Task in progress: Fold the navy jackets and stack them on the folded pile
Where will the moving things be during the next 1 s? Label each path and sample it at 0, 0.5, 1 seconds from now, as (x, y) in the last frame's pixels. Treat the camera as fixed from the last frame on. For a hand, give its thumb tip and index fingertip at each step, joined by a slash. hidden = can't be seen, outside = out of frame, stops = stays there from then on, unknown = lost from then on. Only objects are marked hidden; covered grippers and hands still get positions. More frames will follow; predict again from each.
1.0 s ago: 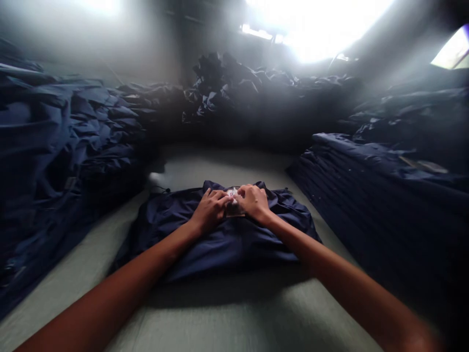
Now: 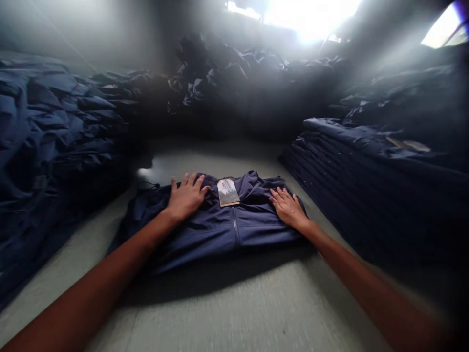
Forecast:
left hand: (206, 189)/(205, 179) (166, 199)/(164, 187) (153, 208)/(156, 199)

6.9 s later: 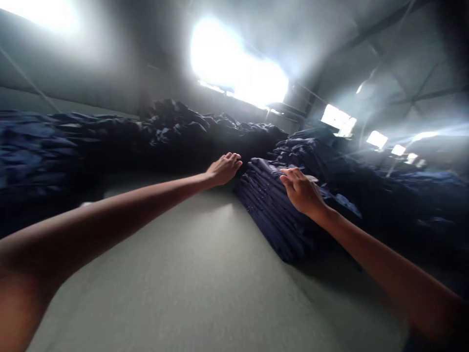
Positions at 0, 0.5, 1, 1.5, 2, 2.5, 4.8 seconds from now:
navy jacket: hidden hidden outside hidden outside outside (169, 264)
left hand: (240, 161)/(240, 159) (48, 141)/(51, 131) outside outside outside outside (161, 227)/(158, 226)
right hand: (281, 177)/(279, 173) (117, 176)/(126, 170) outside unknown

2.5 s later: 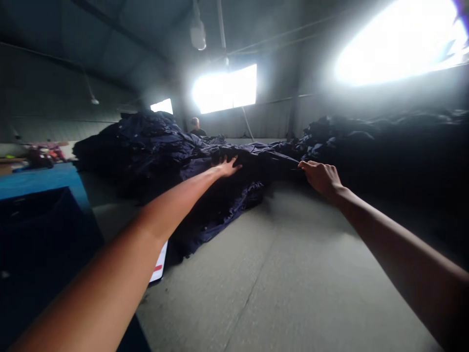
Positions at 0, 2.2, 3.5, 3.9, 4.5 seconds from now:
navy jacket: (245, 164) (324, 266) (322, 270) (320, 276) (319, 280)
left hand: (242, 165)/(236, 156) (318, 228)/(313, 226) unknown

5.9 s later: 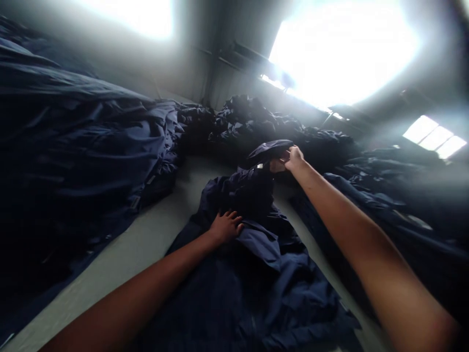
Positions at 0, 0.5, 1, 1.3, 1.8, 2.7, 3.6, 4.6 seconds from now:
navy jacket: (245, 259) (245, 271) (248, 276) (236, 269) (235, 273) (257, 224) (250, 242) (246, 245)
left hand: (243, 225)/(243, 219) (228, 170)/(230, 163) (243, 244)/(239, 233) (236, 209)/(238, 202) (220, 205)/(219, 198) (237, 175)/(237, 173) (214, 257)/(214, 239) (211, 262)/(213, 245)
right hand: (286, 145)/(283, 143) (293, 244)/(279, 237) (285, 220)/(281, 214) (260, 229)/(257, 214) (275, 224)/(275, 225) (305, 192)/(298, 188) (278, 252)/(273, 247) (280, 258)/(271, 248)

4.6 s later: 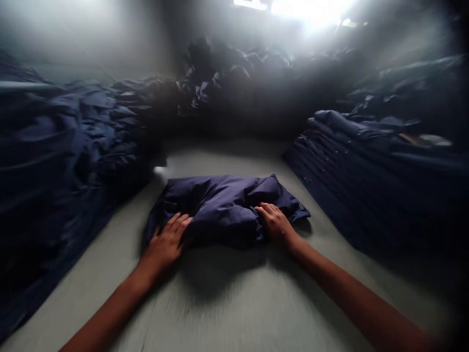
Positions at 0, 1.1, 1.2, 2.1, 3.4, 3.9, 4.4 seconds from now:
navy jacket: (226, 211) (230, 211) (231, 217) (228, 220) (231, 233) (232, 253) (232, 250)
left hand: (192, 232)/(195, 217) (172, 214)/(176, 209) (165, 231)/(172, 221) (184, 212)/(194, 200) (199, 207)/(203, 193) (165, 300)/(181, 279) (175, 248)/(176, 213)
right hand: (262, 215)/(253, 208) (280, 200)/(269, 196) (290, 220)/(276, 213) (260, 202)/(253, 199) (267, 205)/(261, 197) (296, 294)/(284, 289) (293, 240)/(292, 211)

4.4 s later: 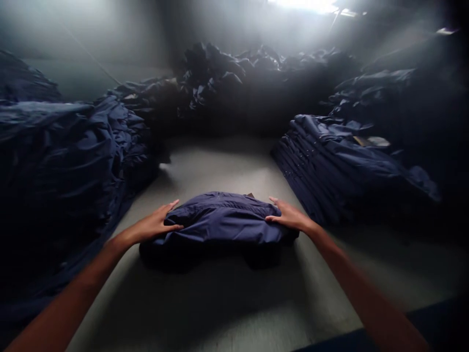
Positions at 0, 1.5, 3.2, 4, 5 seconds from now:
navy jacket: (221, 225) (217, 212) (220, 191) (218, 182) (219, 178)
left hand: (181, 223)/(179, 200) (185, 187)/(186, 182) (186, 172)/(183, 170) (175, 209)/(170, 202) (189, 200)/(199, 193)
right hand: (266, 217)/(268, 198) (252, 182)/(251, 176) (245, 169)/(246, 165) (250, 209)/(251, 195) (236, 195)/(227, 192)

